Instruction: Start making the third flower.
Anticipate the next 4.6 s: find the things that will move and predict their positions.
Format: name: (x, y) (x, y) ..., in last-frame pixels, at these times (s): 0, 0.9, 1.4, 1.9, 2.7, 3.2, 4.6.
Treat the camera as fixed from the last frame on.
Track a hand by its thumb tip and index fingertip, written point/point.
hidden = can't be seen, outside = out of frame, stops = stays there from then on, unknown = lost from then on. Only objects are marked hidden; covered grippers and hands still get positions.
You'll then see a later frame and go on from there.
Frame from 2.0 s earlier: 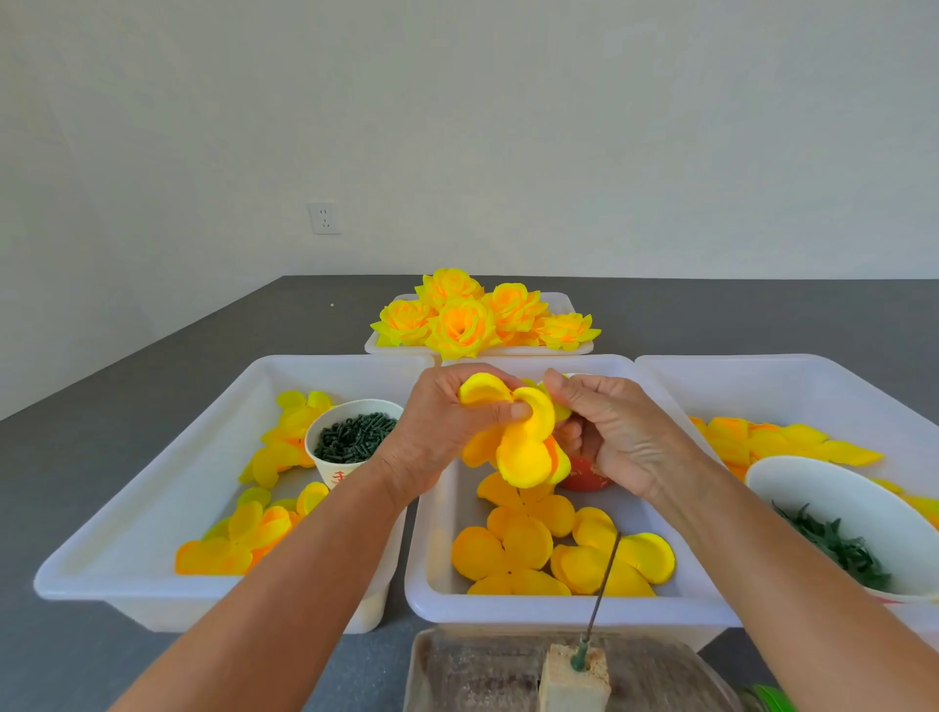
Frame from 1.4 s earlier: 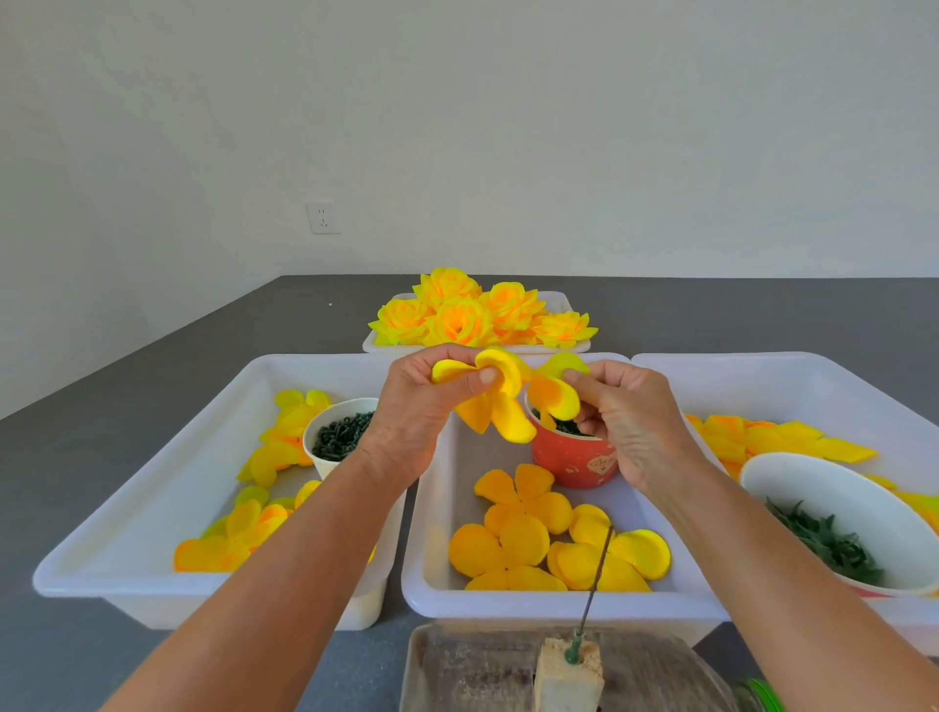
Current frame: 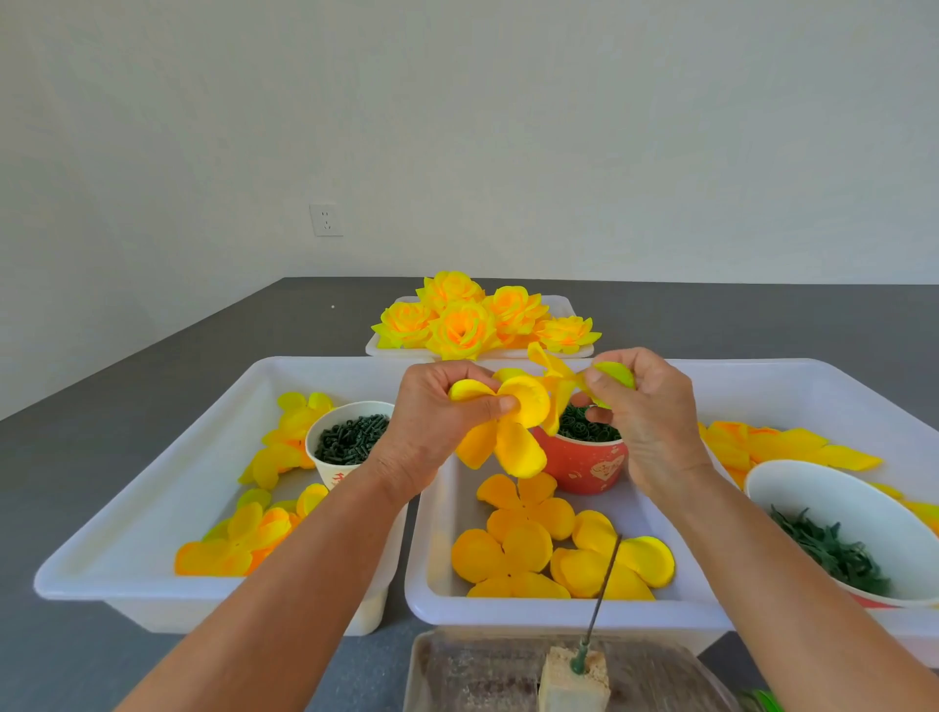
yellow-orange rounded petal layer: (499, 420) (489, 412) (504, 436) (494, 430) (498, 458) (492, 435) (463, 480)
yellow rounded petal layer: (569, 382) (555, 389) (550, 395) (561, 395) (549, 411) (566, 371) (517, 396)
left hand: (511, 404)/(507, 391) (502, 398)/(500, 376) (512, 423)/(525, 406) (517, 410)/(510, 399) (531, 438)/(527, 412) (516, 416)/(503, 401) (507, 391)/(504, 394)
right hand: (588, 367)/(589, 364) (556, 381)/(552, 368) (544, 400)/(546, 386) (575, 388)/(564, 395) (564, 389)/(568, 414) (596, 366)/(585, 397) (565, 369)/(579, 401)

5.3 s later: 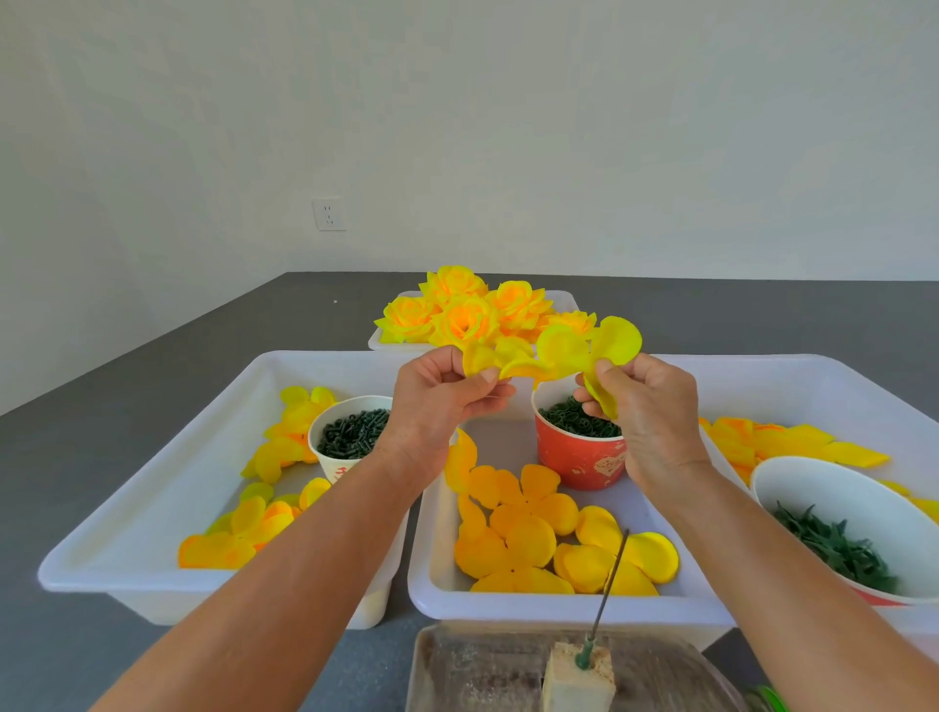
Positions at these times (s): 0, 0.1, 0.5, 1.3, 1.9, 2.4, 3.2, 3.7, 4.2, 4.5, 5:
yellow rounded petal layer: (593, 357) (591, 357) (569, 382) (589, 384) (556, 540) stops
yellow rounded petal layer: (503, 357) (503, 357) (520, 399) (480, 363) (471, 369) (534, 390) (534, 411) (516, 415) (529, 420) (553, 404) (575, 396)
left hand: (492, 376)/(491, 373) (493, 377)/(492, 379) (513, 401)/(509, 371) (473, 356)/(482, 361) (464, 357)/(464, 374) (518, 370)/(504, 361) (528, 403)/(521, 407) (506, 379)/(505, 383) (514, 385)/(511, 384) (522, 398)/(523, 393) (525, 387)/(523, 393)
right hand: (595, 359)/(586, 378) (596, 362)/(588, 375) (565, 380)/(570, 370) (582, 367)/(591, 361) (507, 494)/(532, 487) (549, 373)/(543, 398) (544, 384)/(550, 409) (542, 374)/(542, 418) (550, 380)/(545, 397) (584, 381)/(580, 397) (633, 371)/(621, 378)

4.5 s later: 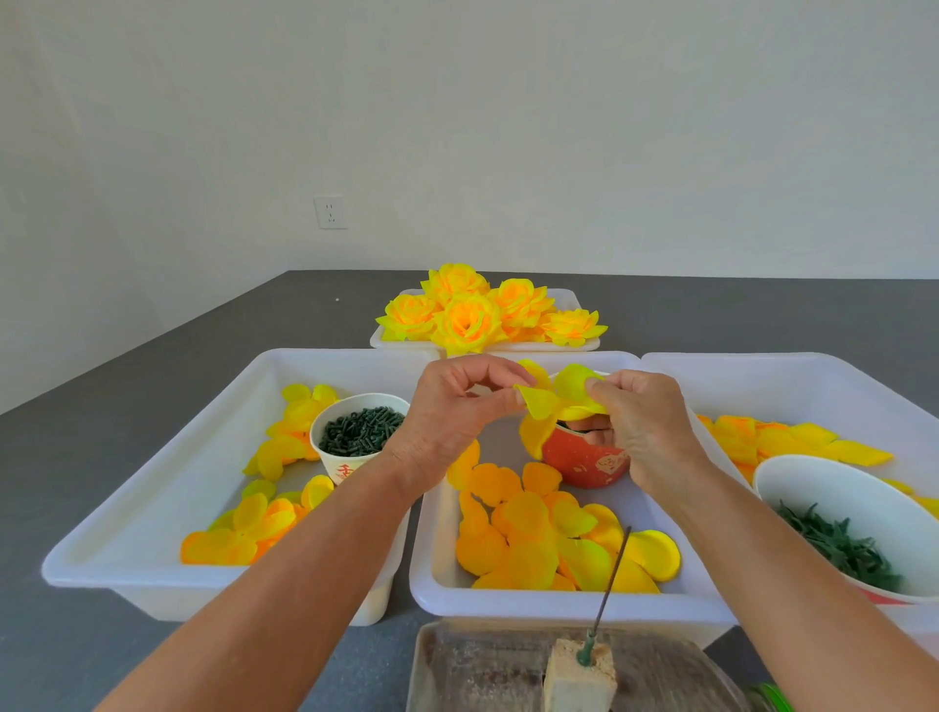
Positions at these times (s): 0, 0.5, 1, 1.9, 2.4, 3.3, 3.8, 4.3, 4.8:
yellow rounded petal layer: (555, 402) (576, 394) (541, 398) (526, 409) (526, 422) (500, 394) (501, 387) (502, 384) (502, 400)
left hand: (523, 395)/(524, 390) (526, 385)/(524, 391) (522, 415)/(503, 402) (518, 400)/(504, 414) (525, 410)/(509, 424) (503, 397)/(498, 376) (503, 389)/(500, 384) (507, 387)/(501, 379) (518, 406)/(501, 379)
right hand: (585, 379)/(581, 395) (635, 369)/(623, 376) (563, 384)/(570, 369) (524, 420)/(538, 394) (533, 413)/(532, 415) (555, 393)/(565, 371) (564, 380)/(569, 367) (571, 371)/(575, 359) (560, 381)/(566, 372)

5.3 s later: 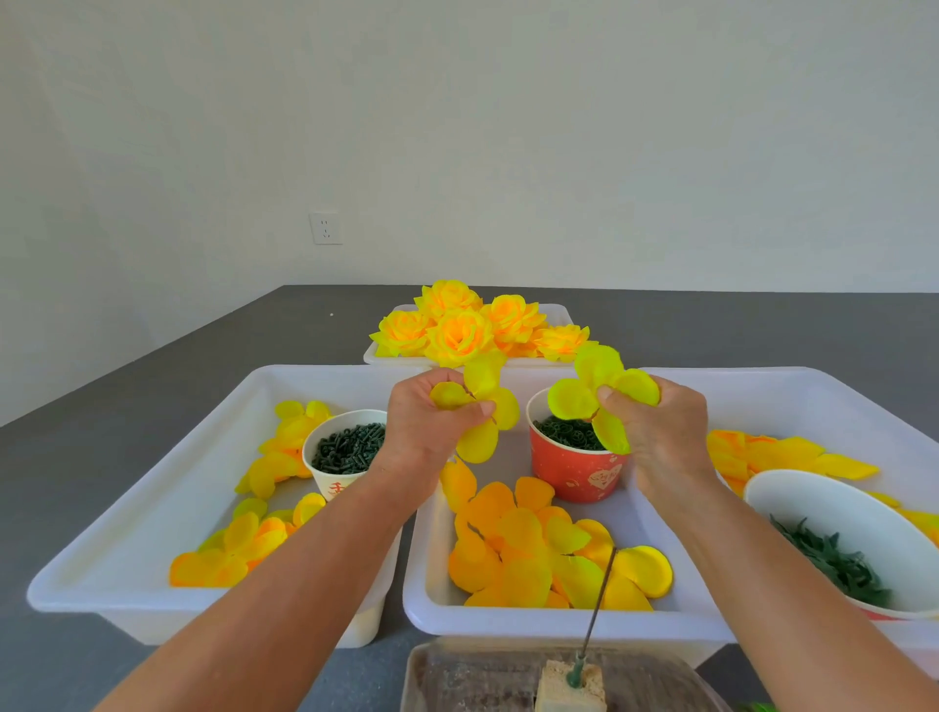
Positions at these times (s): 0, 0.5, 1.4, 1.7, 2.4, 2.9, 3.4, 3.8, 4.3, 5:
yellow rounded petal layer: (477, 402) (473, 404) (503, 450) stops
yellow rounded petal layer: (603, 393) (578, 404) (560, 492) (554, 487) (590, 527) (612, 558) stops
left hand: (490, 407)/(477, 395) (458, 392)/(458, 369) (478, 406)/(479, 396) (481, 407)/(485, 401) (485, 408)/(486, 421) (591, 369)/(591, 383) (673, 375)/(675, 389) (685, 399)/(688, 411) (686, 409)/(685, 419) (685, 408)/(685, 418)
right hand: (595, 381)/(606, 390) (570, 393)/(582, 406) (533, 483)/(548, 469) (545, 502)/(546, 484) (573, 516)/(607, 508) (579, 512)/(584, 497) (808, 378)/(804, 378) (740, 454)/(756, 447) (751, 470)/(762, 458) (748, 477)/(765, 453)

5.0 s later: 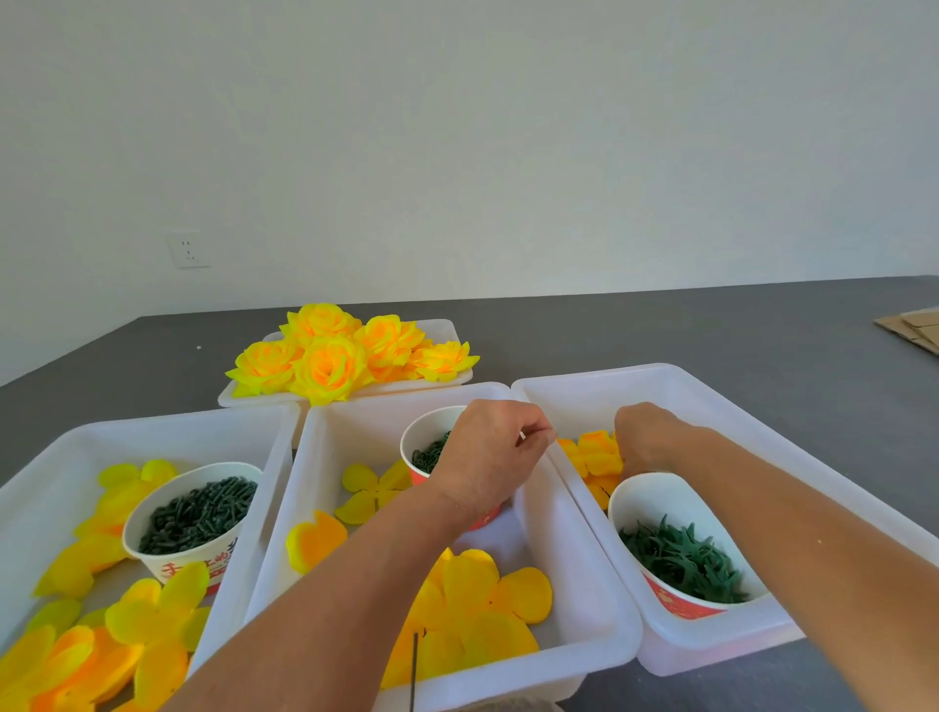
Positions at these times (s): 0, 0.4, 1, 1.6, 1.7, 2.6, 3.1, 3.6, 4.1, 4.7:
yellow pointed petal stack: hidden (644, 450) (649, 411) (499, 390) (500, 383) (514, 397) (515, 383) (534, 372) (533, 370) (501, 372)
left hand: (548, 422)/(551, 431) (545, 419)/(548, 428) (546, 420)/(546, 427) (505, 368)/(504, 374) (502, 362)/(504, 365) (516, 375)/(517, 381) (509, 368)/(495, 380) (535, 382)/(541, 401) (538, 391)/(540, 392) (483, 374)/(491, 386)
right hand: (621, 475)/(630, 452) (659, 426)/(659, 422) (667, 415)/(662, 400) (517, 398)/(531, 379) (514, 398)/(518, 402) (530, 405)/(541, 417) (538, 387)/(538, 393) (522, 406)/(533, 413) (544, 388)/(542, 395) (561, 380)/(571, 370)

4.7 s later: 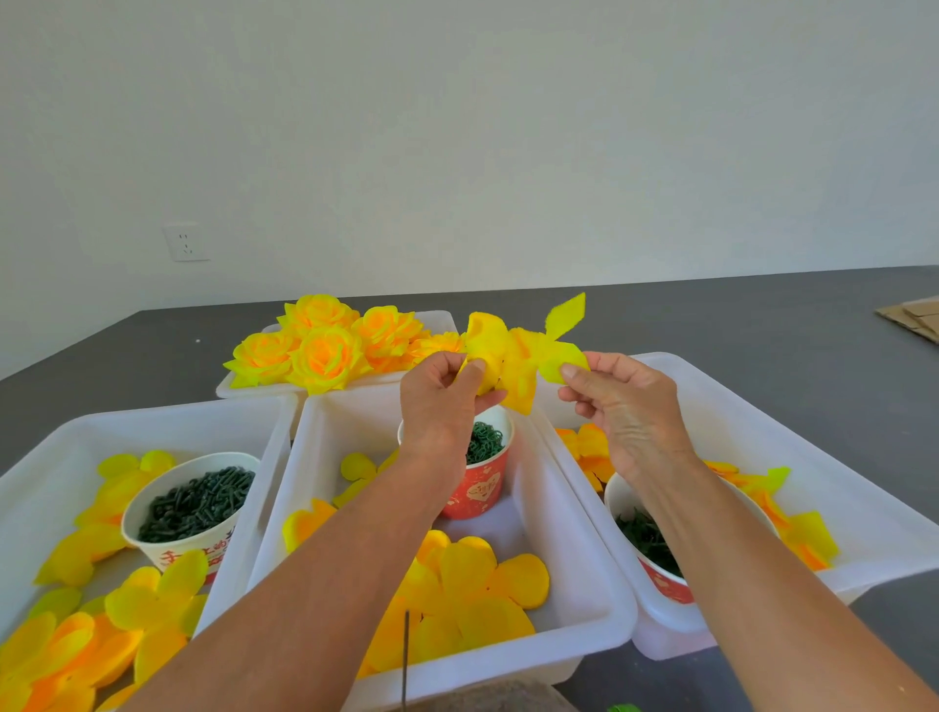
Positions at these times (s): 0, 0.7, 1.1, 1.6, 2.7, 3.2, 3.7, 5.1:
yellow pointed petal stack: (497, 360) (469, 359) (506, 368) (501, 384) (538, 404) (511, 379) stops
yellow pointed petal layer: (555, 342) (632, 361) (600, 390) (586, 449) hidden hidden hidden hidden
yellow pointed petal layer: hidden hidden hidden hidden hidden (561, 368) (594, 364) (648, 437)
left hand: (480, 363)/(487, 374) (447, 352)/(453, 370) (471, 362)/(484, 366) (497, 385)/(493, 399) (541, 372)/(533, 399) (501, 375)/(501, 374) (490, 370)/(488, 362) (481, 367)/(504, 369)
right hand: (558, 368)/(568, 358) (641, 352)/(642, 376) (606, 378)/(614, 395) (575, 393)/(593, 357) (525, 384)/(566, 412) (559, 361)/(567, 362) (608, 349)/(613, 368) (521, 435)/(507, 363)

